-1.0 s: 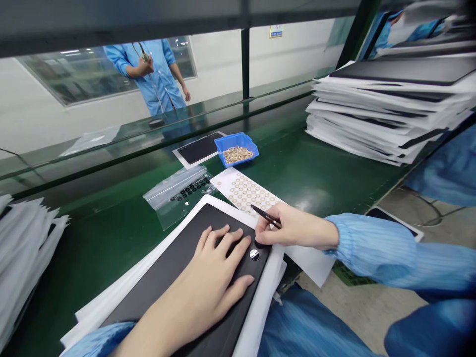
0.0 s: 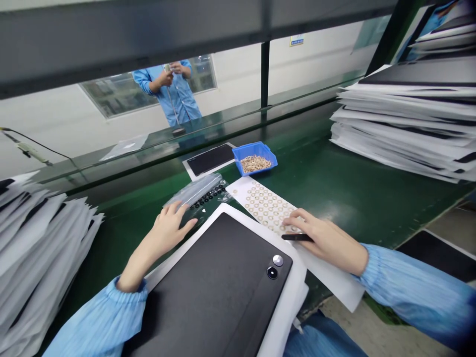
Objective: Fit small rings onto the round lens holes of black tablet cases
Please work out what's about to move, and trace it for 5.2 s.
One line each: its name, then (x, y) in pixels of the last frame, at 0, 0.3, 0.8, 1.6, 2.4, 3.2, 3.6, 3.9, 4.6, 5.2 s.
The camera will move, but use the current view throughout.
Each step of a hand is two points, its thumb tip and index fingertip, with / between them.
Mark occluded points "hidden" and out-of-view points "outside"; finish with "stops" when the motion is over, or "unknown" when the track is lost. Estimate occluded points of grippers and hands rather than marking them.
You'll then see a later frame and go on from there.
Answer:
black tweezers: (297, 237) (301, 242) (314, 243) (313, 232) (308, 236) (304, 231) (300, 227) (298, 227) (294, 227) (295, 223)
left hand: (195, 219)/(190, 206) (195, 219)/(190, 206) (191, 213)/(187, 203) (278, 312)/(279, 265) (277, 315)/(281, 271) (275, 310)/(280, 269) (275, 312)/(281, 269) (274, 311)/(281, 267) (274, 308)/(286, 275) (274, 309)/(287, 275)
right hand: (296, 234)/(283, 226) (300, 238)/(286, 231) (307, 238)/(297, 235) (284, 243)/(289, 243) (281, 248)/(289, 253) (281, 249)/(284, 252) (273, 248)/(281, 248) (271, 251)/(279, 249) (268, 250)/(276, 248) (272, 246)/(280, 245)

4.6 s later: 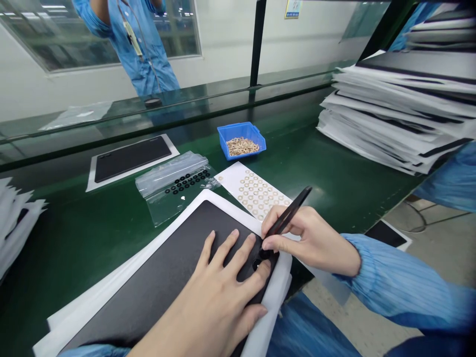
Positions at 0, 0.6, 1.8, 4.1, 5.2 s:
black tweezers: (286, 218) (287, 214) (199, 148) (257, 125) (262, 161)
left hand: (258, 301)/(272, 266) (257, 301)/(272, 266) (267, 308)/(269, 264) (76, 206)/(72, 206) (237, 257)/(243, 227)
right hand: (256, 244)/(265, 240) (262, 240)/(269, 237) (188, 170)/(196, 173) (236, 116)/(246, 152) (247, 163)/(254, 174)

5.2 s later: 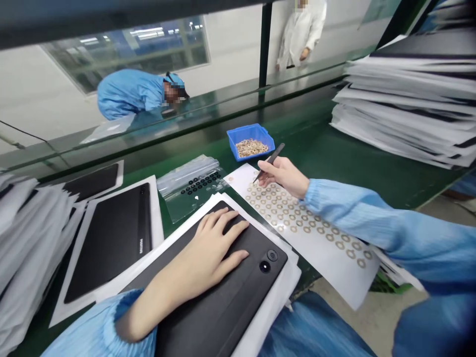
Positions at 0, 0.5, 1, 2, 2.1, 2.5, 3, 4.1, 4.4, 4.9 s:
black tweezers: (269, 162) (292, 215) (293, 214) (295, 216) (295, 215) (308, 219) (311, 225) (293, 114) (257, 119) (195, 170)
tan adhesive ring: (253, 184) (273, 255) (273, 256) (273, 257) (273, 257) (274, 255) (273, 255) (265, 146) hidden hidden
left hand: (246, 251)/(252, 224) (253, 276)/(271, 264) (250, 275)/(272, 264) (249, 273)/(273, 261) (250, 274)/(273, 261) (254, 281)/(277, 255) (260, 285)/(274, 256) (257, 278)/(271, 264) (258, 280)/(271, 265) (243, 246)/(240, 219)
right hand: (254, 164)/(262, 174) (275, 218)/(283, 225) (276, 219)/(283, 226) (275, 223)/(282, 228) (275, 224)/(283, 228) (283, 226)/(285, 234) (285, 232)/(285, 238) (274, 123)/(279, 126) (252, 125)/(253, 126) (199, 174)/(199, 175)

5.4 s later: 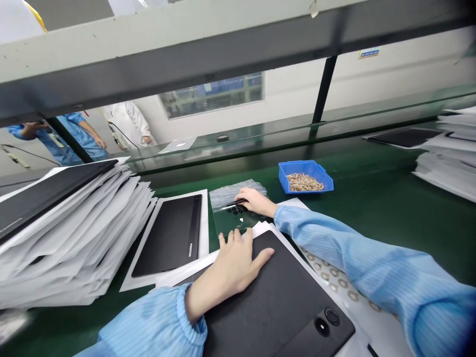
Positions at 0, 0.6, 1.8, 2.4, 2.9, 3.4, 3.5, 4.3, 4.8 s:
black tweezers: (237, 202) (237, 202) (350, 286) (345, 298) (424, 312) (398, 305) (398, 305) (395, 305) (392, 302)
left hand: (272, 248)/(251, 229) (271, 248)/(252, 229) (265, 248)/(252, 231) (269, 250)/(256, 228) outside/(339, 327) (334, 352)/(333, 327) (336, 351)/(333, 327) (334, 350)/(333, 326) (336, 356)/(332, 328)
right hand: (236, 203)/(235, 200) (236, 203)/(234, 200) (335, 312)/(337, 317) (335, 311)/(344, 323) (356, 298)/(362, 310) (342, 298)/(352, 309) (342, 298)/(351, 309) (343, 300)/(354, 313) (341, 301)/(355, 312)

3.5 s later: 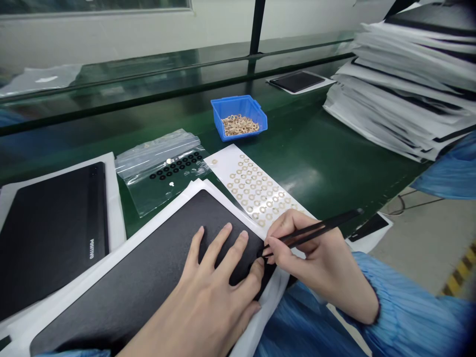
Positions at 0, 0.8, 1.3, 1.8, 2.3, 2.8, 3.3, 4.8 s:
black tweezers: (312, 231) (309, 232) (308, 230) (310, 231) (309, 230) (310, 231) (305, 223) (179, 149)
left hand: (263, 293)/(262, 265) (262, 293)/(262, 263) (263, 296)/(262, 266) (261, 295)/(263, 265) (254, 292)/(262, 265) (256, 294)/(263, 265) (253, 291)/(262, 267) (265, 308)/(270, 278)
right hand: (270, 240)/(277, 249) (271, 241)/(279, 251) (269, 243)/(280, 252) (269, 243)/(279, 251) (270, 243)/(279, 251) (267, 243)/(278, 251) (267, 248)/(270, 246) (172, 172)/(178, 169)

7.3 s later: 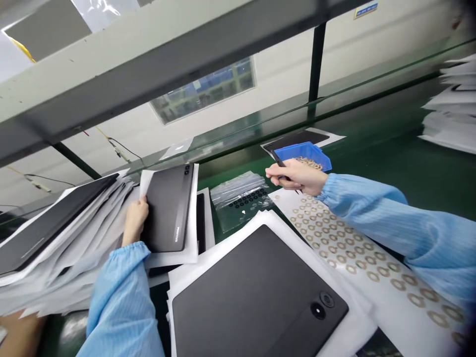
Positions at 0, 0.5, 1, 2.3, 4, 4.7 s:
black tweezers: (281, 165) (284, 161) (328, 188) (328, 203) (323, 208) (350, 251)
black tablet case on white foam sheet: (167, 208) (178, 224) (183, 222) stops
small black lens ring: (187, 167) (197, 194) hidden hidden hidden hidden
tan adhesive ring: hidden hidden hidden hidden (311, 233) (329, 292)
left hand: (155, 199)/(150, 198) (168, 211)/(164, 208) (223, 216)/(221, 207) (263, 235)/(265, 217) unknown
right hand: (266, 171)/(272, 178) (268, 166)/(274, 173) (303, 181)/(314, 198) (313, 201)/(318, 211) (310, 209)/(318, 214) (322, 254)/(340, 263)

